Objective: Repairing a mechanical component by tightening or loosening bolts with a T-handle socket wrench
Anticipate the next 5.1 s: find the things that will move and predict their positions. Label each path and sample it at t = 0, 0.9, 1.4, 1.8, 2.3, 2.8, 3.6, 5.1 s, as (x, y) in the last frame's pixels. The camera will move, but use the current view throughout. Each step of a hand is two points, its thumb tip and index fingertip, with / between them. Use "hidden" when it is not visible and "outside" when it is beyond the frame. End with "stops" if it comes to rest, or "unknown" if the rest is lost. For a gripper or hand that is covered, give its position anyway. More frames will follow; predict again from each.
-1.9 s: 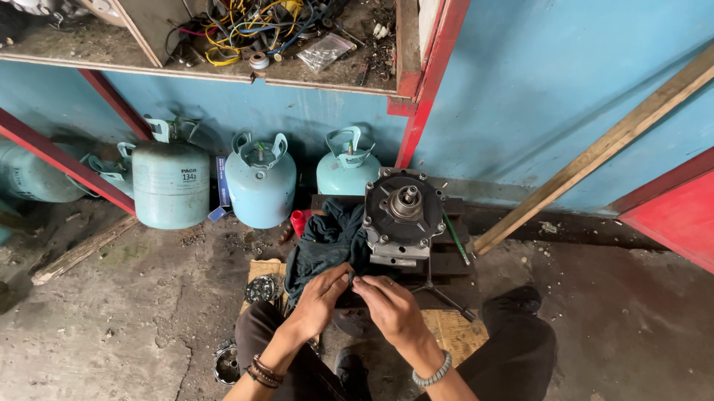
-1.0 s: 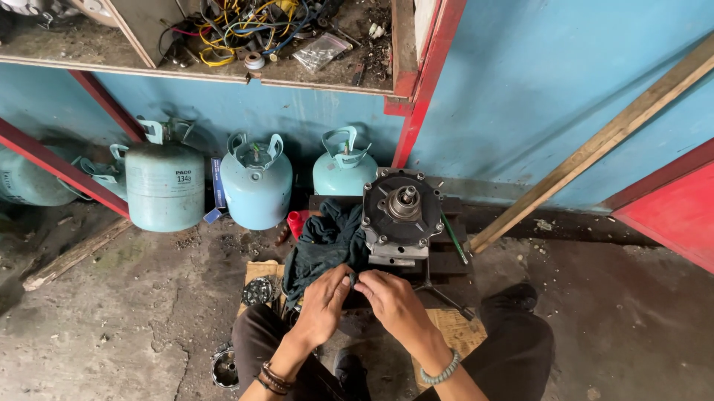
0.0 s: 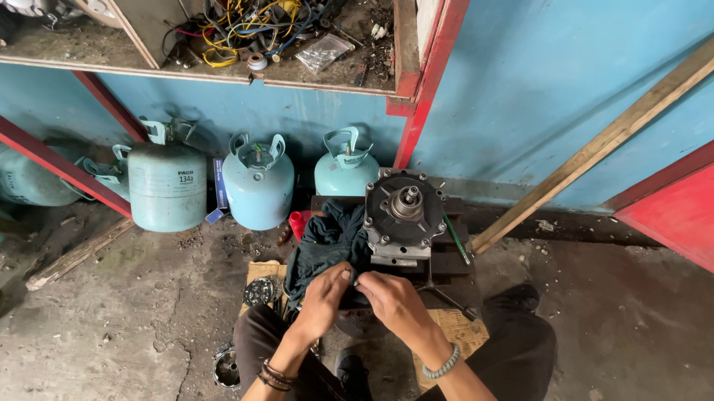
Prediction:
small metal bolt: hidden hidden hidden hidden hidden (355, 270) (406, 306) (422, 331)
left hand: (348, 273)/(350, 283) (349, 269)/(348, 280) (349, 263)/(353, 274) (346, 260)/(348, 276) (346, 264)/(349, 272) (337, 260)/(342, 273) (340, 259)/(347, 272) (363, 289)/(363, 271)
right hand: (359, 287)/(358, 285) (362, 283)/(360, 274) (371, 281)/(364, 264) (366, 280)/(360, 267) (354, 271)/(357, 280) (359, 279)/(361, 267) (400, 321)/(414, 306) (414, 348)/(432, 332)

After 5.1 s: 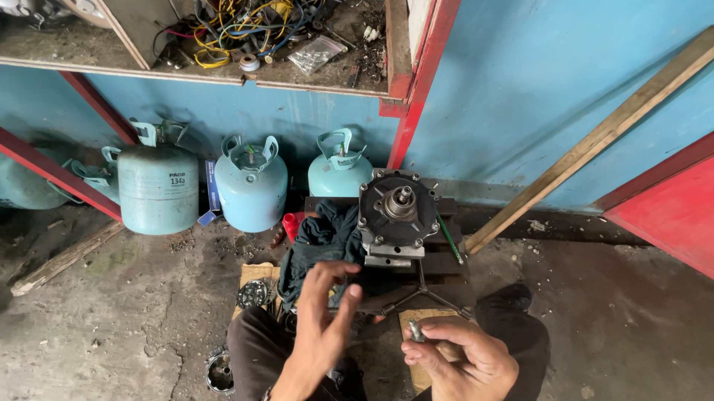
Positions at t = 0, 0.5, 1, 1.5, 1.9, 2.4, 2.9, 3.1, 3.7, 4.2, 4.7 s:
small metal bolt: (416, 331) (413, 339) (412, 342) (409, 341) (415, 346) (414, 353) (405, 349) (400, 349) (402, 354) (406, 363) (409, 369)
left hand: (358, 289)/(358, 272) (410, 351)/(423, 330) (407, 353)/(423, 335) (408, 345)/(418, 337) (389, 335)/(396, 331) (400, 351)/(412, 343) (403, 337)/(391, 332) (392, 329)/(380, 353) (390, 365)/(388, 356) (395, 365)/(392, 354) (400, 364)/(389, 356)
right hand: (408, 347)/(426, 332) (415, 354)/(432, 345) (415, 356)/(430, 349) (411, 353)/(426, 348) (414, 364)/(431, 350) (411, 365)/(429, 348) (398, 355)/(411, 342) (400, 355)/(409, 342) (415, 364)/(420, 349) (409, 373)/(424, 365) (418, 379)/(424, 369)

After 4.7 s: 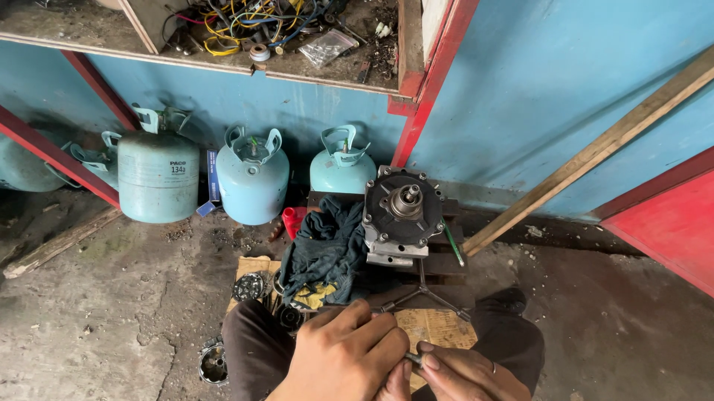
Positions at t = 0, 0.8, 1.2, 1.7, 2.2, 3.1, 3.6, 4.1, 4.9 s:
small metal bolt: (413, 359) (414, 359) (415, 348) (417, 336) (412, 337) (416, 346) stops
left hand: (407, 353)/(396, 345) (407, 356)/(396, 345) (406, 347)/(392, 348) (368, 317)/(388, 303) (395, 348)/(412, 326) (399, 351)/(413, 336) (398, 353)/(406, 348) (396, 358)/(407, 346) (396, 365)/(407, 348)
right hand: (419, 370)/(427, 360) (424, 382)/(421, 364) (420, 359)/(418, 356) (421, 349)/(433, 334) (421, 350)/(429, 336) (423, 361)/(434, 340) (424, 361)/(431, 348) (432, 365)/(431, 351) (431, 356)/(430, 356)

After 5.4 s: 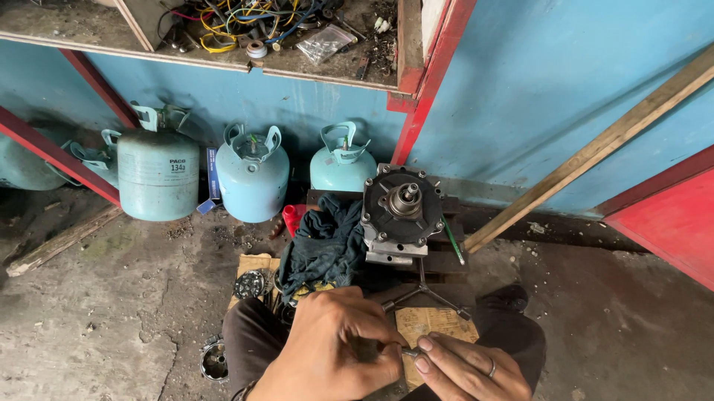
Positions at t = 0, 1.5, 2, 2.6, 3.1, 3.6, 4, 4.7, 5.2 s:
small metal bolt: (411, 352) (413, 330) (416, 340) (414, 339) (409, 339) (415, 336) (419, 334) (418, 343) (416, 334)
left hand: (386, 362)/(393, 351) (398, 341)/(409, 324) (398, 352)/(400, 339) (404, 349)/(404, 336) (401, 348)/(401, 341) (407, 348)/(402, 340) (407, 338)/(403, 332) (401, 346)/(402, 339) (401, 341)/(402, 331)
right hand: (421, 355)/(419, 357) (418, 347)/(424, 327) (416, 355)/(419, 325) (421, 352)/(420, 331) (416, 351)/(419, 335) (422, 339)/(416, 345) (422, 346)/(425, 329) (419, 351)/(422, 333) (424, 345)/(422, 326)

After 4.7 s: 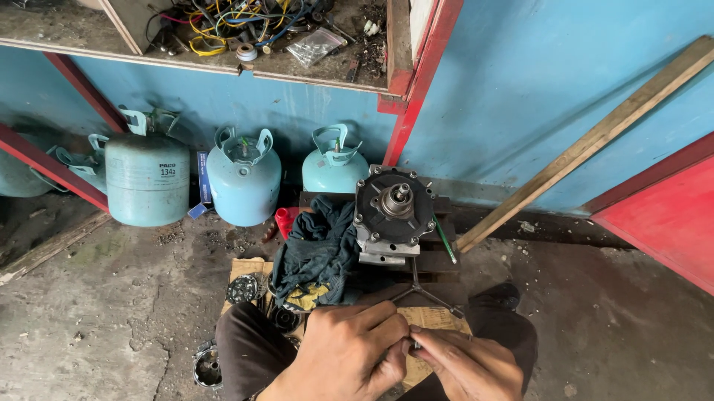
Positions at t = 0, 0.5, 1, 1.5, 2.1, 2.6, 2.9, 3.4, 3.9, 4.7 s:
small metal bolt: (414, 344) (412, 334) (406, 324) (409, 319) (404, 314) (406, 312) (408, 313) (407, 312) (409, 312) (412, 314)
left hand: (397, 347)/(398, 340) (397, 342)/(398, 333) (398, 335)/(397, 325) (401, 329)/(398, 321) (395, 325)/(395, 322) (396, 322)/(395, 318) (395, 325)/(395, 317) (399, 321)/(400, 314) (399, 323)/(399, 315) (400, 323)/(406, 313)
right hand: (415, 352)/(418, 333) (420, 345)/(418, 327) (414, 345)/(412, 333) (414, 331)/(413, 315) (415, 331)/(413, 313) (412, 326)/(414, 308) (412, 329)/(414, 306) (416, 325)/(418, 306) (419, 320)/(413, 321) (418, 330)/(419, 309)

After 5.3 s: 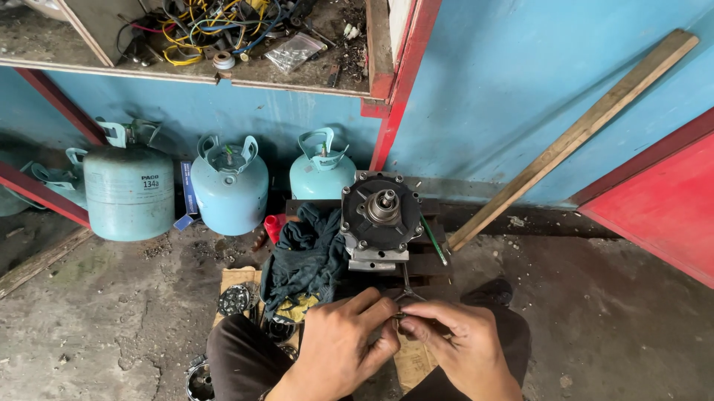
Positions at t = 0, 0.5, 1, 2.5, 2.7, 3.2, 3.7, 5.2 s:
small metal bolt: (399, 315) (440, 219) (409, 189) (405, 189) hidden hidden hidden (417, 186)
Y-shaped socket wrench: (407, 291) (407, 291) (407, 291) (407, 291) (407, 291) (407, 291) (407, 291) (505, 207)
left hand: (388, 326)/(388, 320) (363, 297)/(364, 287) (324, 249)/(314, 232) (345, 262)/(340, 208) (345, 260)/(341, 208) (345, 261)/(342, 208) (343, 258)/(341, 209) (359, 210)/(377, 162)
right hand: (406, 329)/(406, 309) (450, 227)/(447, 211) (425, 193)/(413, 185) (414, 199)/(422, 197) (413, 193)/(422, 195) (421, 198)/(419, 192) (407, 189)/(421, 190) (491, 209)/(488, 198)

